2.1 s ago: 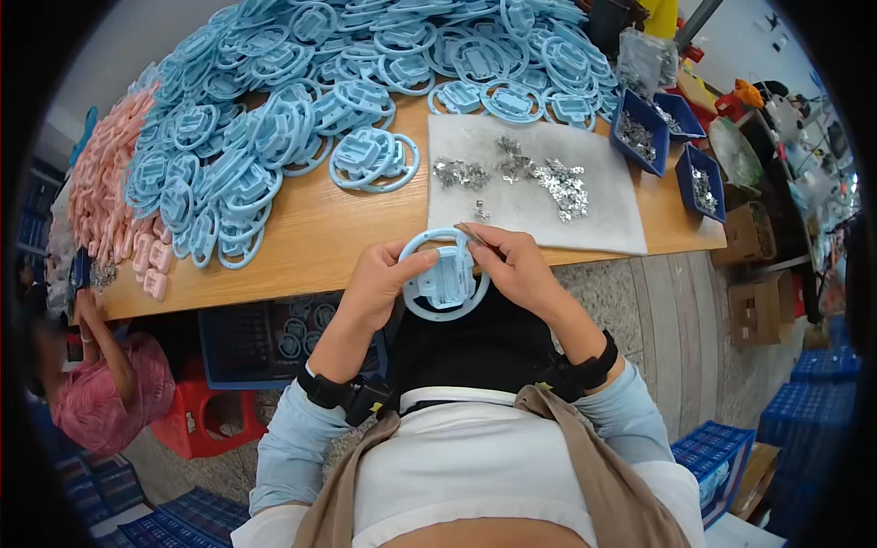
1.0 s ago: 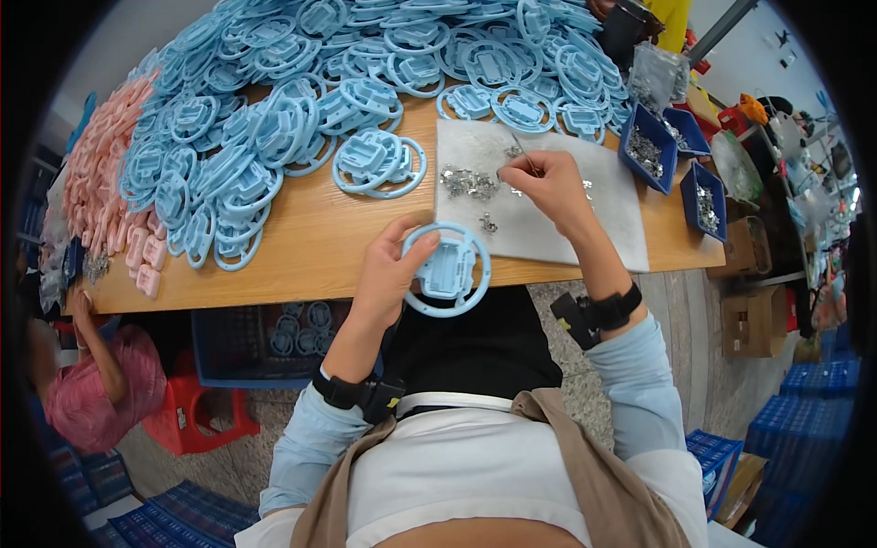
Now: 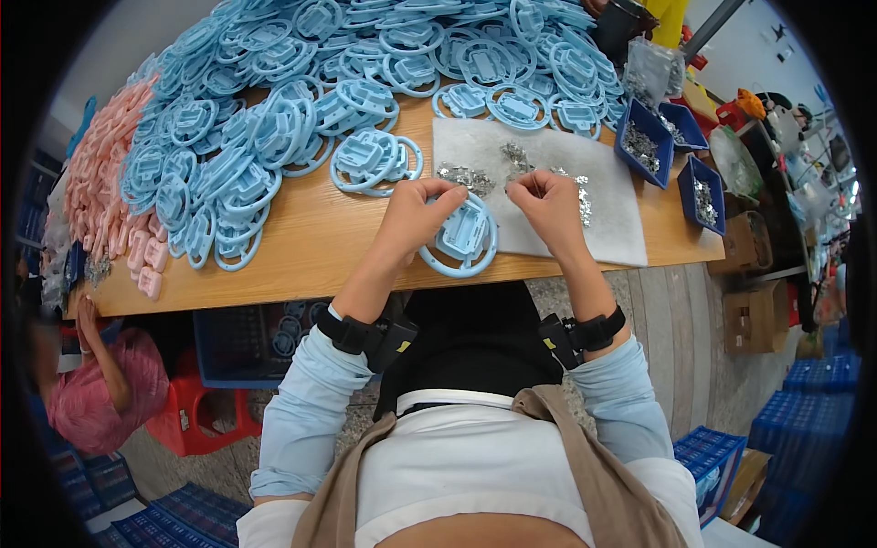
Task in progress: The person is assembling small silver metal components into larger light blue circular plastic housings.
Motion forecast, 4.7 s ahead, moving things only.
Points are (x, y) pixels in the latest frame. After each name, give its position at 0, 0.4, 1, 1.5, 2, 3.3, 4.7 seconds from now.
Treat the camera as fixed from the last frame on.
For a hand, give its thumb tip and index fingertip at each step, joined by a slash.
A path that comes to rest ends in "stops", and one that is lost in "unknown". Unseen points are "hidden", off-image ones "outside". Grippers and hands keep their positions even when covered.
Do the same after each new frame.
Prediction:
light blue circular plastic housing: (459, 234) (455, 245) (456, 248) (453, 254) (453, 256) (322, 374) hidden
thin metal pick tool: (532, 186) (502, 183) (476, 207) (461, 227) (462, 231) (425, 235) (508, 234)
left hand: (465, 193)/(465, 197) (470, 210)/(465, 207) (451, 206)/(457, 207) (444, 215)/(452, 215) (446, 218)/(450, 216) (306, 363)/(317, 356) (459, 239)/(466, 213)
right hand: (510, 189)/(514, 190) (480, 198)/(476, 195) (479, 216)/(484, 210) (469, 235)/(470, 228) (467, 235)/(468, 228) (386, 184)/(387, 199) (505, 233)/(498, 215)

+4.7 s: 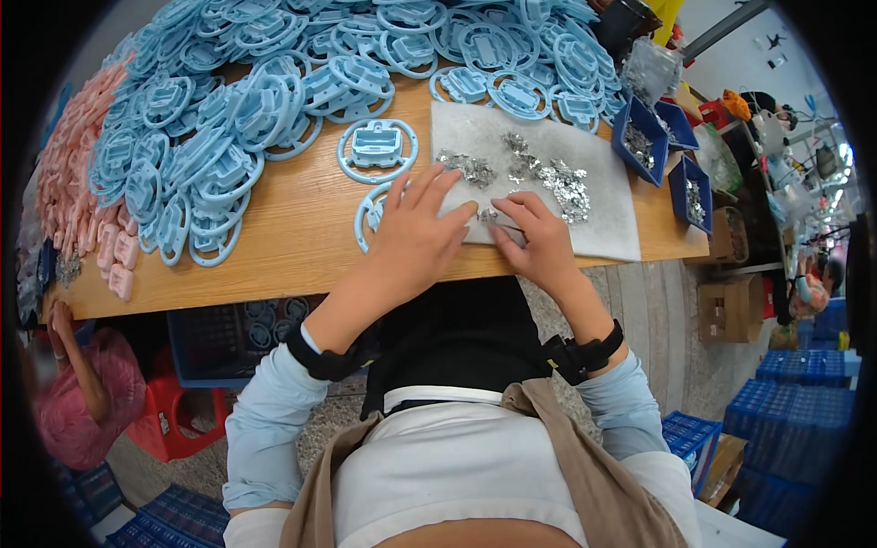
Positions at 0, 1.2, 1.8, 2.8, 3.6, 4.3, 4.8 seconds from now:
thin metal pick tool: (508, 227) (505, 209) (523, 175) (494, 208) (504, 185) (512, 221) (527, 204)
left hand: (459, 231)/(469, 204) (463, 215)/(460, 195) (469, 207)/(461, 207) (457, 208)/(453, 210) (454, 198)/(452, 194) (461, 201)/(454, 200) (464, 196)/(459, 192)
right hand: (504, 225)/(498, 207) (498, 212)/(491, 196) (494, 201)/(490, 173) (478, 218)/(469, 181) (469, 194)/(469, 190) (490, 169)/(479, 185) (507, 173)/(496, 195)

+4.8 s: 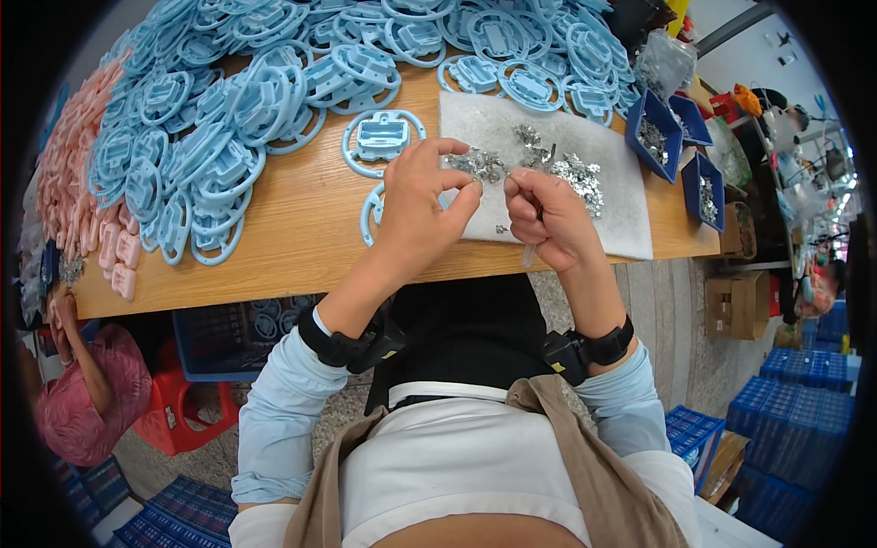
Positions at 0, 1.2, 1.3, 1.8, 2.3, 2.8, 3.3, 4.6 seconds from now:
light blue circular plastic housing: (396, 219) (410, 218) (407, 220) (417, 232) (442, 240) (451, 230) (445, 230) (444, 232)
thin metal pick tool: (540, 201) (688, 202) (662, 186) (480, 169) (514, 174) (473, 178) (464, 178) (453, 224)
left hand: (474, 192)/(469, 188) (407, 242)/(391, 180) (407, 250)/(395, 184) (424, 256)/(403, 197) (451, 265)/(433, 204) (456, 258)/(435, 196) (449, 260)/(429, 196) (449, 257)/(439, 201)
right hand: (519, 168)/(507, 191) (674, 197)/(683, 194) (655, 182)/(661, 177) (477, 180)/(479, 171) (497, 195)/(499, 196) (456, 197)/(461, 196) (448, 196)/(454, 196) (459, 217)/(452, 201)

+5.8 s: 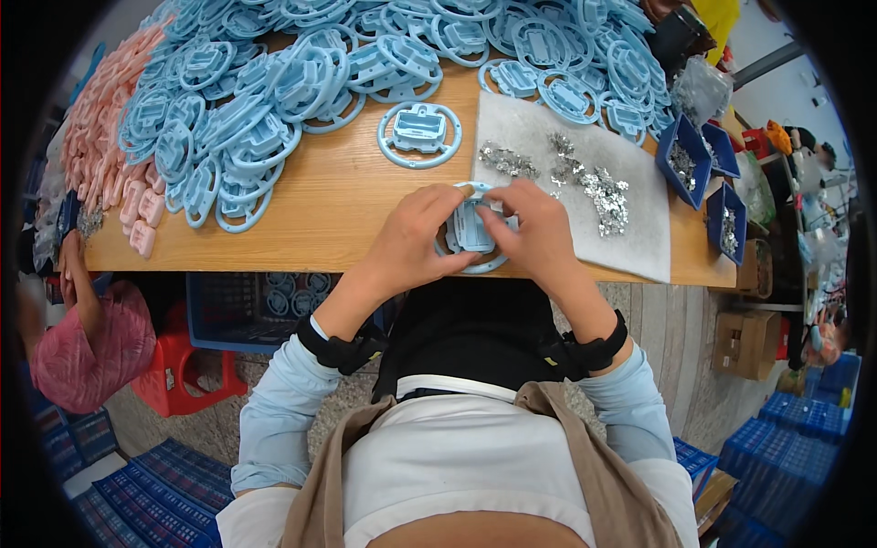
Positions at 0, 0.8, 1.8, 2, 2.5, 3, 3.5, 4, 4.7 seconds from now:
light blue circular plastic housing: (470, 227) (475, 226) (475, 279) (467, 300) (474, 322) (476, 234) (461, 241) (473, 240) (474, 228)
thin metal pick tool: (485, 203) hidden (520, 238) (524, 263) (523, 250) (523, 239) (536, 225) (498, 209) hidden
small silver metal contact: (526, 230) (526, 230) (526, 230) (526, 230) (526, 230) (526, 230) (526, 230) (487, 204) hidden
left hand: (469, 253)/(468, 193) (479, 248)/(468, 192) (481, 311)/(463, 238) (468, 283)/(469, 274) (472, 310)/(471, 310) (474, 248)/(467, 218) (452, 225)/(443, 213) (469, 228)/(470, 219) (464, 209)/(463, 201)
right hand: (488, 213)/(492, 200) (504, 245)/(490, 214) (489, 270)/(486, 228) (486, 290)/(484, 250) (490, 308)/(480, 268) (536, 238)/(529, 229) (536, 226)/(534, 218) (495, 212)/(499, 208) (507, 239)/(500, 209)

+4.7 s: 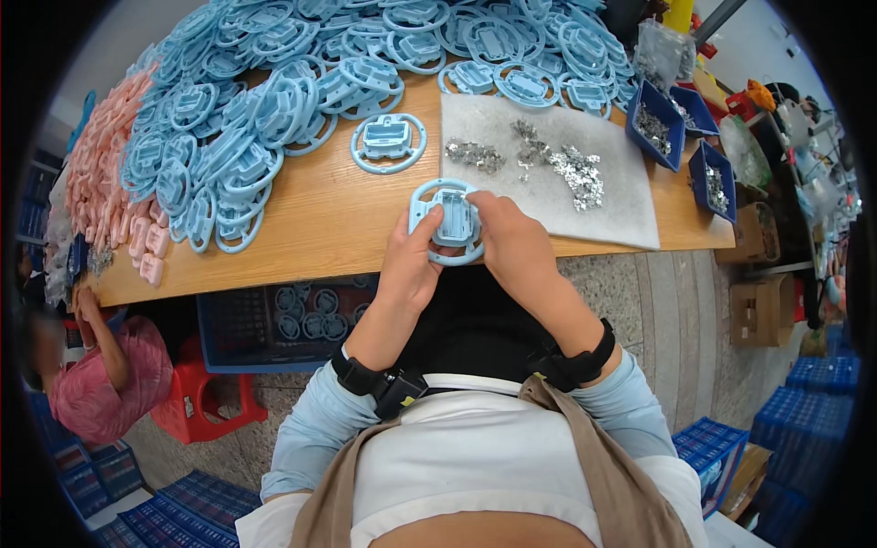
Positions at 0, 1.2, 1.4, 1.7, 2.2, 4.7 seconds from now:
light blue circular plastic housing: (449, 221) (463, 235) (467, 246) (461, 249) (459, 232) (403, 258)
thin metal pick tool: hidden (509, 204) (511, 214) (514, 214) (519, 183) (439, 225)
left hand: (437, 204)/(438, 198) (443, 212)/(459, 213) (451, 220)/(463, 228) (454, 215)/(464, 219) (445, 197)/(455, 203) (382, 238)/(400, 233)
right hand: (482, 227)/(472, 199) (498, 218)/(487, 199) (502, 228)/(491, 209) (511, 226)/(499, 212) (527, 180)/(524, 173) (416, 239)/(420, 203)

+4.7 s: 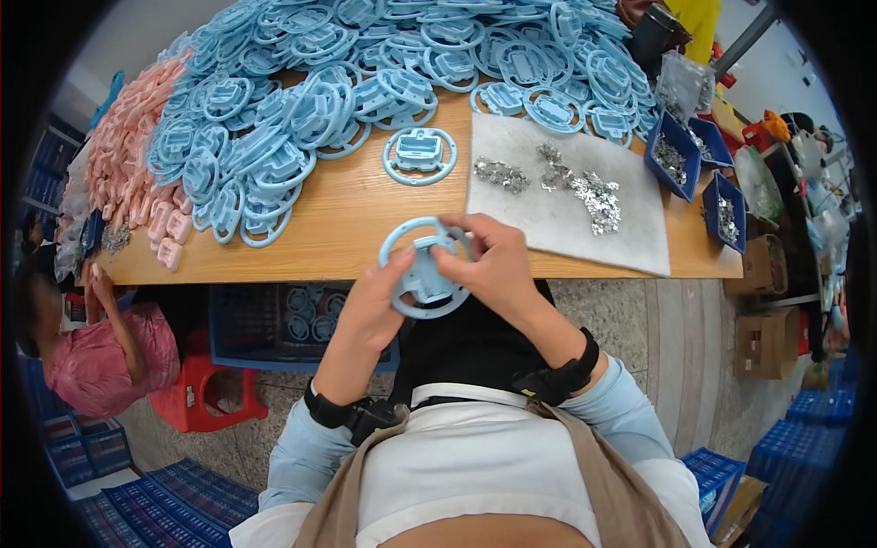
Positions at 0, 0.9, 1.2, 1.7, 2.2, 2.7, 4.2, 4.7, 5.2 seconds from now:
light blue circular plastic housing: (419, 153) (392, 273) (388, 303) (425, 245) (445, 249) (469, 249) (469, 268) stops
thin metal pick tool: (463, 240) (492, 169) (498, 154) (526, 183) (518, 210) (493, 221) (479, 260) (491, 250) (472, 279)
left hand: (408, 247)/(425, 245) (368, 278)/(388, 282) (368, 302)/(372, 296) (423, 232)/(423, 219) (445, 234)/(445, 227) (456, 221)/(466, 219) (462, 238)/(472, 240) (472, 232)/(477, 235) (473, 233)/(475, 236)
right hand: (440, 251)/(446, 217) (451, 245)/(449, 232) (505, 161)/(505, 160) (526, 186)/(527, 188) (513, 211)/(516, 209) (494, 224)/(487, 205) (491, 255)/(472, 230) (488, 256)/(488, 242) (491, 257)/(498, 250)

